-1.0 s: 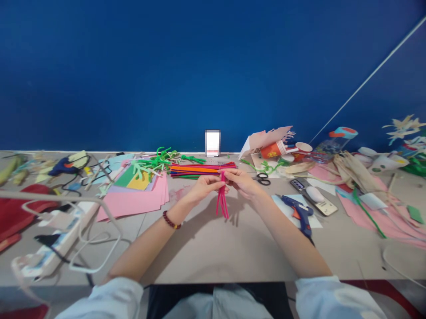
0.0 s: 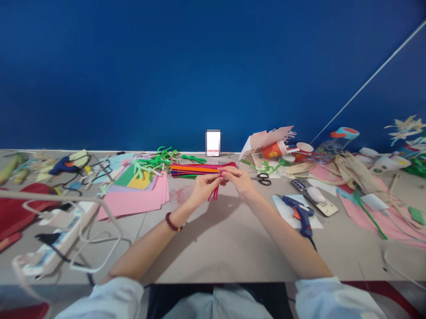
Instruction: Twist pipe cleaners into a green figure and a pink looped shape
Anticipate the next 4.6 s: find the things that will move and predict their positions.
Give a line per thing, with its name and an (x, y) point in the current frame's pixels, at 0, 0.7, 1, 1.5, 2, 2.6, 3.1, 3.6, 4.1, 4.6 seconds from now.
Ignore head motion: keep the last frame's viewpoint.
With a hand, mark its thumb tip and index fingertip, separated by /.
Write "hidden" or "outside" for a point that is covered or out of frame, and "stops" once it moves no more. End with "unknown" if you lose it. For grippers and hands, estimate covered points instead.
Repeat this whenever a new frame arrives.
left hand: (224, 178)/(226, 178) (221, 176)/(225, 177) (223, 177)/(226, 177) (223, 180)/(226, 179) (223, 178)/(223, 176) (217, 173)/(218, 172) (217, 173)/(216, 175) (216, 171)/(214, 172) (216, 171)/(215, 173) (217, 172)/(219, 174)
right hand: (222, 173)/(219, 171) (226, 170)/(220, 169) (227, 170)/(220, 171) (223, 171)/(220, 170) (221, 173)/(221, 173) (222, 176)/(218, 172) (223, 179)/(219, 173) (219, 177)/(218, 176) (218, 181)/(213, 179) (215, 180)/(215, 183)

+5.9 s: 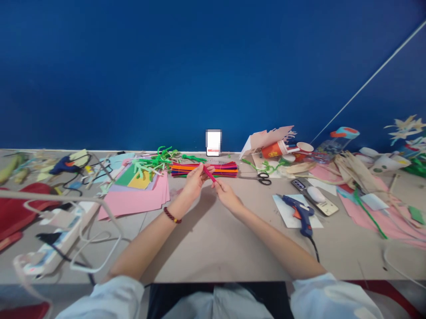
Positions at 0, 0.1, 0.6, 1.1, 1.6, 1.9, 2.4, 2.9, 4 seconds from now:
left hand: (203, 163)/(208, 164) (204, 162)/(208, 162) (213, 168)/(218, 166) (211, 168)/(216, 165) (210, 165)/(212, 163) (208, 164)/(210, 164) (214, 169)/(216, 171) (214, 169)/(217, 173) (219, 174)/(220, 174)

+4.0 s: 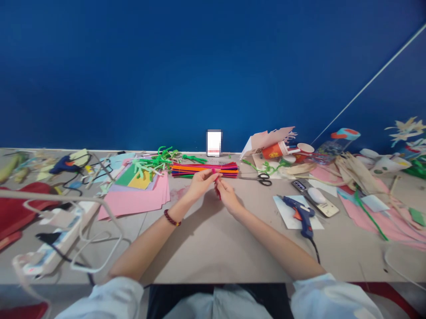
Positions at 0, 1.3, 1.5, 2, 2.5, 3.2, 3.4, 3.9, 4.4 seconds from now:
left hand: (220, 175)/(221, 175) (216, 174)/(213, 174) (217, 175)/(213, 174) (217, 176)/(215, 174) (217, 176)/(216, 178) (219, 176)/(217, 175) (217, 174)/(214, 175) (211, 167)/(208, 170) (212, 168)/(210, 168)
right hand: (217, 179)/(216, 188) (218, 178)/(218, 179) (217, 181)/(218, 180) (219, 178)/(219, 184) (218, 179)/(216, 182) (218, 174)/(215, 181) (218, 174)/(213, 184) (216, 179)/(215, 173) (221, 179)/(215, 177)

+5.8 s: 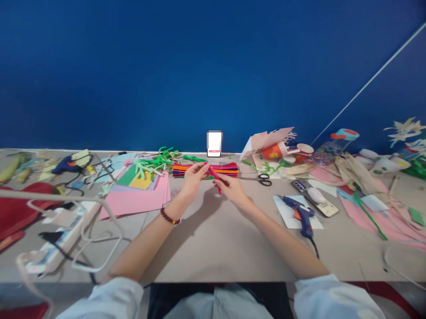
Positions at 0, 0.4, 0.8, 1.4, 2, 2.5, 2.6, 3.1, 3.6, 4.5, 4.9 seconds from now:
left hand: (210, 165)/(207, 165) (213, 169)/(215, 166) (215, 174)/(217, 174) (223, 179)/(221, 180) (220, 181)/(220, 178) (215, 182)/(217, 179) (216, 181)/(218, 180) (221, 181)/(221, 190) (211, 180)/(212, 180) stops
right hand: (216, 180)/(211, 177) (218, 176)/(220, 184) (213, 181)/(215, 191) (220, 176)/(220, 178) (224, 174)/(221, 172) (220, 176)/(218, 173) (220, 175)/(220, 174) (222, 178)/(222, 179) (227, 166)/(222, 165) (215, 164)/(213, 165) (209, 163)/(204, 164)

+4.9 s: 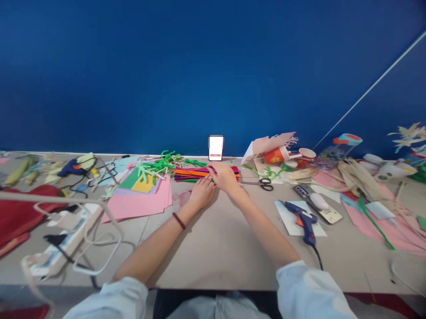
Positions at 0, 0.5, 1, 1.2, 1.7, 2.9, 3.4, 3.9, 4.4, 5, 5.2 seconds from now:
folded pink pipe cleaner bunch: (214, 183) (216, 183) (205, 175) (202, 179) (205, 177) (207, 177) (206, 179) (205, 178) (207, 175) (209, 179) (209, 179)
single pink pipe cleaner: (213, 168) (224, 146) (239, 171) (244, 187) (219, 170) (214, 171) hidden hidden hidden hidden hidden
left hand: (213, 187)/(214, 185) (213, 186)/(214, 186) (207, 174)/(209, 181) (206, 171)/(204, 174) (209, 171)/(204, 173) (208, 170)/(206, 176) (207, 169)/(207, 173) (207, 170)/(206, 173) (210, 171)/(208, 169) (211, 172)/(209, 171) (213, 173)/(212, 172)
right hand: (210, 168)/(206, 168) (243, 156)/(237, 154) (241, 153)/(237, 158) (227, 167)/(222, 168) (221, 174)/(218, 178) (211, 171)/(213, 171) stops

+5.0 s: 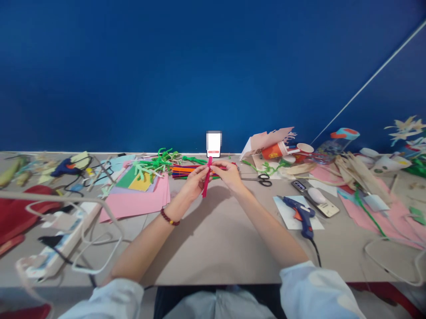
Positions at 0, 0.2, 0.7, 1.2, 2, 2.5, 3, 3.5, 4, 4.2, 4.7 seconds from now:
folded pink pipe cleaner bunch: (208, 175) (208, 176) (210, 167) (205, 175) stops

